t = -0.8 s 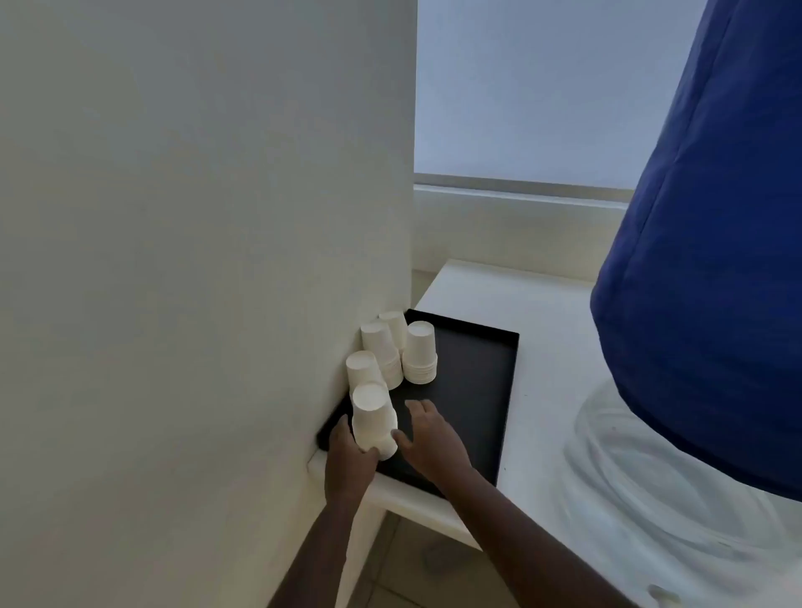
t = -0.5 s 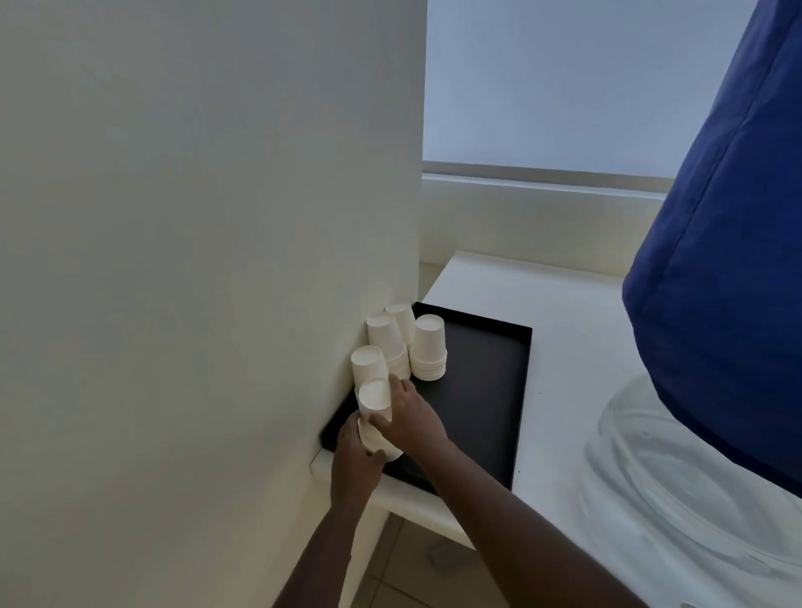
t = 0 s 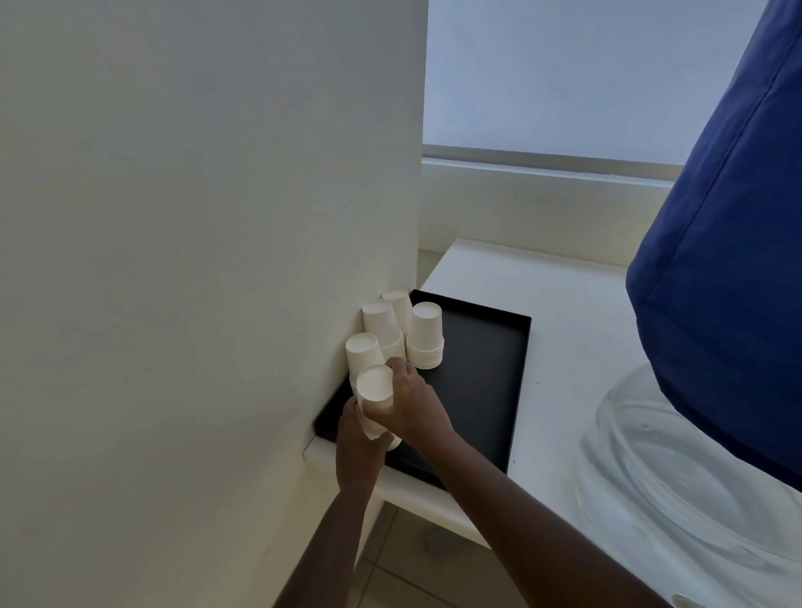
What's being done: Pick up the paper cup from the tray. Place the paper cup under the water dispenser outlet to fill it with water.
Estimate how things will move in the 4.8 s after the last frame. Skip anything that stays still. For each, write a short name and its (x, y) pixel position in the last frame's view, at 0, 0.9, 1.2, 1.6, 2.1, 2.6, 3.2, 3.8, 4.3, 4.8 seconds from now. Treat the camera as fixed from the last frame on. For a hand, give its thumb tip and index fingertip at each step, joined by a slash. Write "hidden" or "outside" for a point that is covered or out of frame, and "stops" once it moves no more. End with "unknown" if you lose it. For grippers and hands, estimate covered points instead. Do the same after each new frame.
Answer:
white paper cup: (376, 396) (392, 369) (435, 371) (428, 420) (460, 449) (567, 591) outside outside outside outside
stack of white paper cups: (378, 430) (380, 420) (393, 405) (475, 443) stops
left hand: (398, 435)/(362, 399) (383, 446)/(357, 415) (385, 386)/(374, 374) (409, 407)/(400, 412) (445, 427)/(445, 433) (589, 521)/(569, 501) outside outside outside/(691, 600) outside/(644, 581)
right hand: (360, 402)/(387, 370) (394, 355)/(415, 333) (451, 387)/(457, 384) (437, 434)/(453, 410) (453, 475)/(473, 440) (528, 591)/(574, 524) outside outside outside outside

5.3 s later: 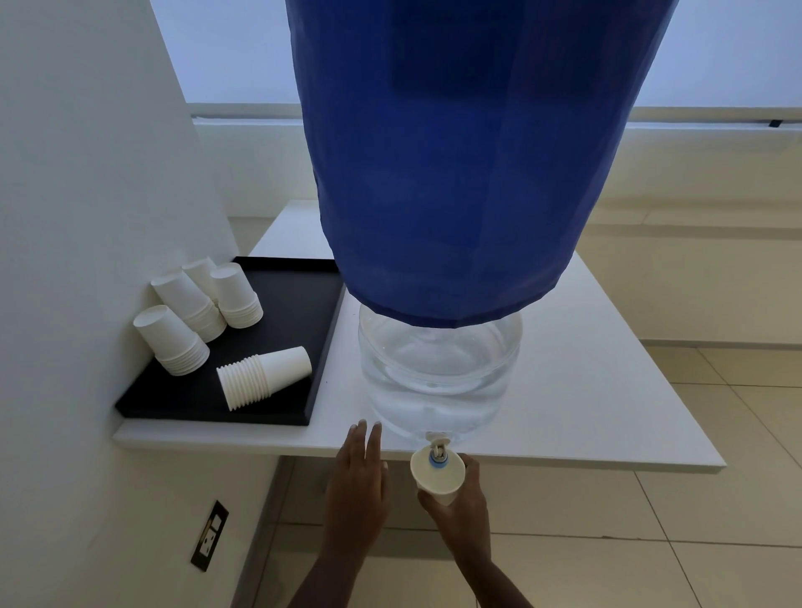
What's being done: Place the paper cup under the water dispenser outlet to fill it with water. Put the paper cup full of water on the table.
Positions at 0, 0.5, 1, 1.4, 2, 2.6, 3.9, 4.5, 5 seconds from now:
white paper cup: (439, 476) (437, 476) (449, 482) (455, 479) (474, 513) (589, 425) (563, 404) stops
white dispenser tap lever: (439, 439) (439, 439) (442, 438) (445, 445) (443, 460) stops
left hand: (378, 453)/(375, 428) (380, 462)/(377, 426) (429, 470)/(444, 424) (445, 480)/(459, 456) (385, 478)/(395, 456) (384, 472)/(381, 436) (388, 461)/(383, 422) (406, 458)/(393, 419) (470, 496)/(439, 443)
right hand: (416, 493)/(447, 461) (416, 493)/(446, 461) (419, 489)/(445, 462) (425, 484)/(446, 465) (448, 532)/(483, 492) (557, 427)/(604, 405) (539, 411)/(582, 394) (550, 441)/(592, 410) (571, 490)/(566, 468)

